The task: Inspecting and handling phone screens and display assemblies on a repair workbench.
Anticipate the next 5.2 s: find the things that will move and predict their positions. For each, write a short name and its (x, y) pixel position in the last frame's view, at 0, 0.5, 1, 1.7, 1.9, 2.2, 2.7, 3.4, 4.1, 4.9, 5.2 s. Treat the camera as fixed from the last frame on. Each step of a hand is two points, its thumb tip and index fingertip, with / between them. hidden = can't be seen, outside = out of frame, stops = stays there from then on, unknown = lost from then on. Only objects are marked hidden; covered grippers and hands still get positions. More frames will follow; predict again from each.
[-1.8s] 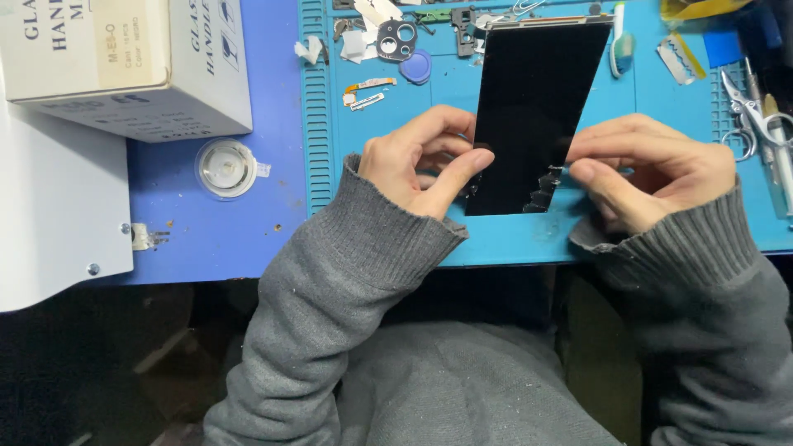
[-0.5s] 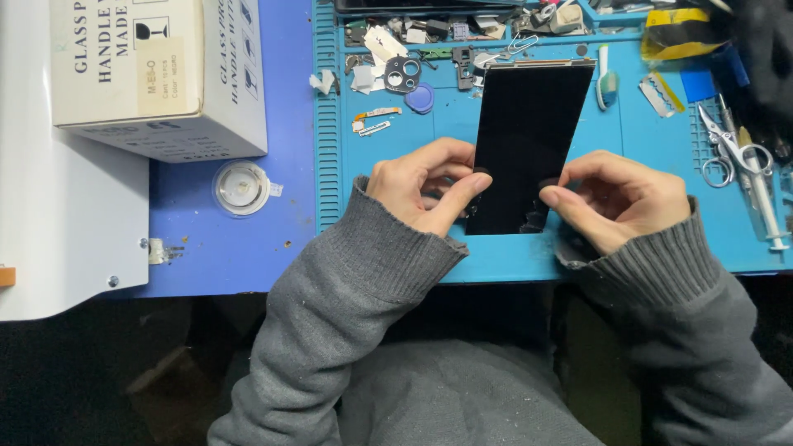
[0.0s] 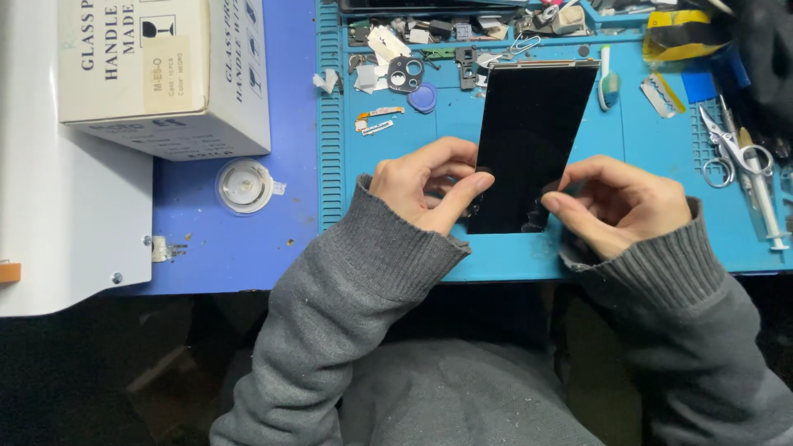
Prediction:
right hand: (549, 199)/(555, 189) (549, 200)/(554, 192) (553, 198)/(557, 199) (557, 180)/(560, 193) (552, 204)/(557, 200) (553, 181)/(556, 193) (549, 183)/(554, 192) (545, 209)/(552, 200) (558, 182)/(557, 197) (544, 208)/(554, 201) (538, 201)/(547, 200)

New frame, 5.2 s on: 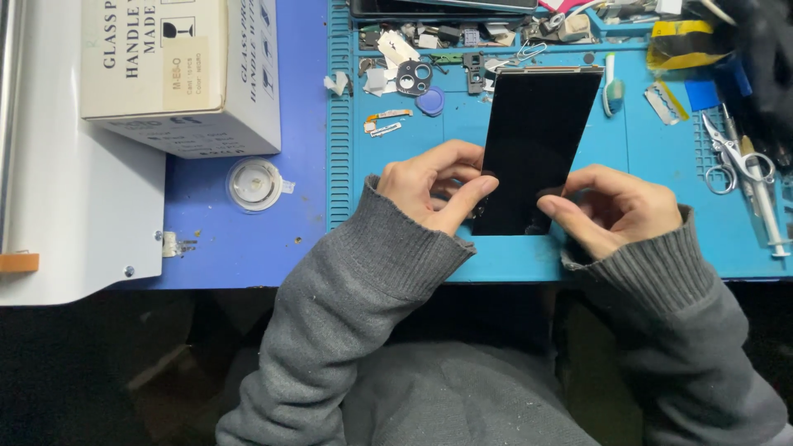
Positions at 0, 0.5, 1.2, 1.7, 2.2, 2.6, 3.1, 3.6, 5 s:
right hand: (544, 201)/(553, 201) (543, 200)/(554, 195) (546, 211)/(554, 200) (542, 214)/(554, 204) (548, 205)/(558, 205) (543, 222)/(551, 204) (545, 214)/(552, 205) (546, 212)/(553, 203) (555, 211)/(560, 209)

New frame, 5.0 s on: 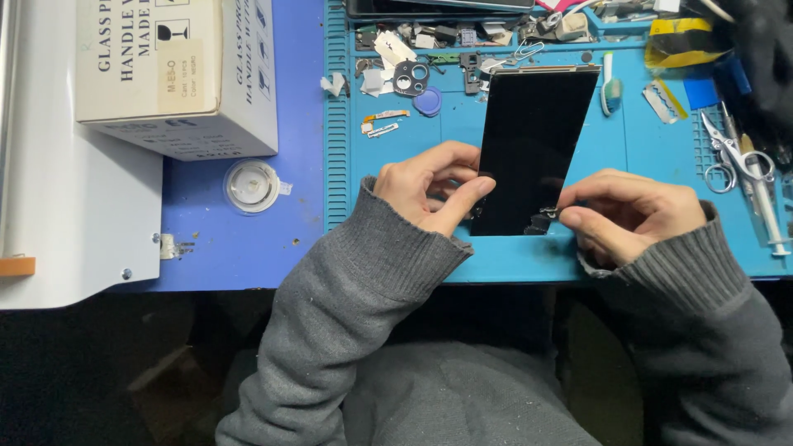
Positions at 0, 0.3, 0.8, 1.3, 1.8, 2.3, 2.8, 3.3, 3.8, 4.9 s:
right hand: (557, 211)/(563, 210) (549, 209)/(558, 214) (547, 217)/(556, 216) (541, 217)/(557, 216) (538, 222)/(554, 216) (541, 223)/(553, 216) (547, 224)/(553, 215) (546, 223)/(553, 215) (541, 223)/(551, 210) (531, 211)/(552, 199)

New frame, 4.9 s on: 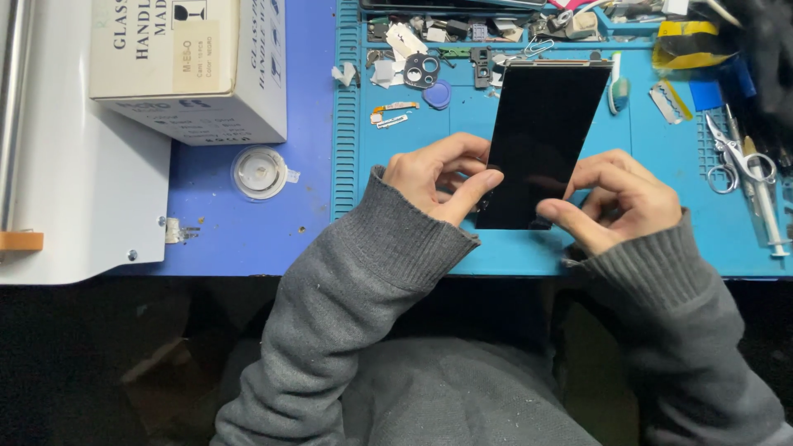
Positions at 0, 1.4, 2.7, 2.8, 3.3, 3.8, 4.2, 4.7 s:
right hand: (543, 206)/(564, 195) (543, 203)/(569, 206) (545, 222)/(561, 207) (544, 210)/(565, 209) (549, 201)/(562, 209) (551, 200)/(560, 203) (554, 202)/(562, 209) (556, 202)/(563, 214)

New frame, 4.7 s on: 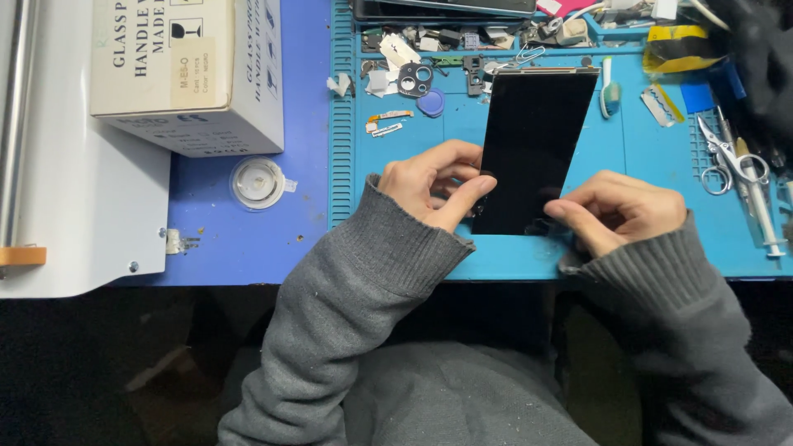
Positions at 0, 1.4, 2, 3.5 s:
right hand: (551, 205)/(557, 216) (540, 215)/(557, 221) stops

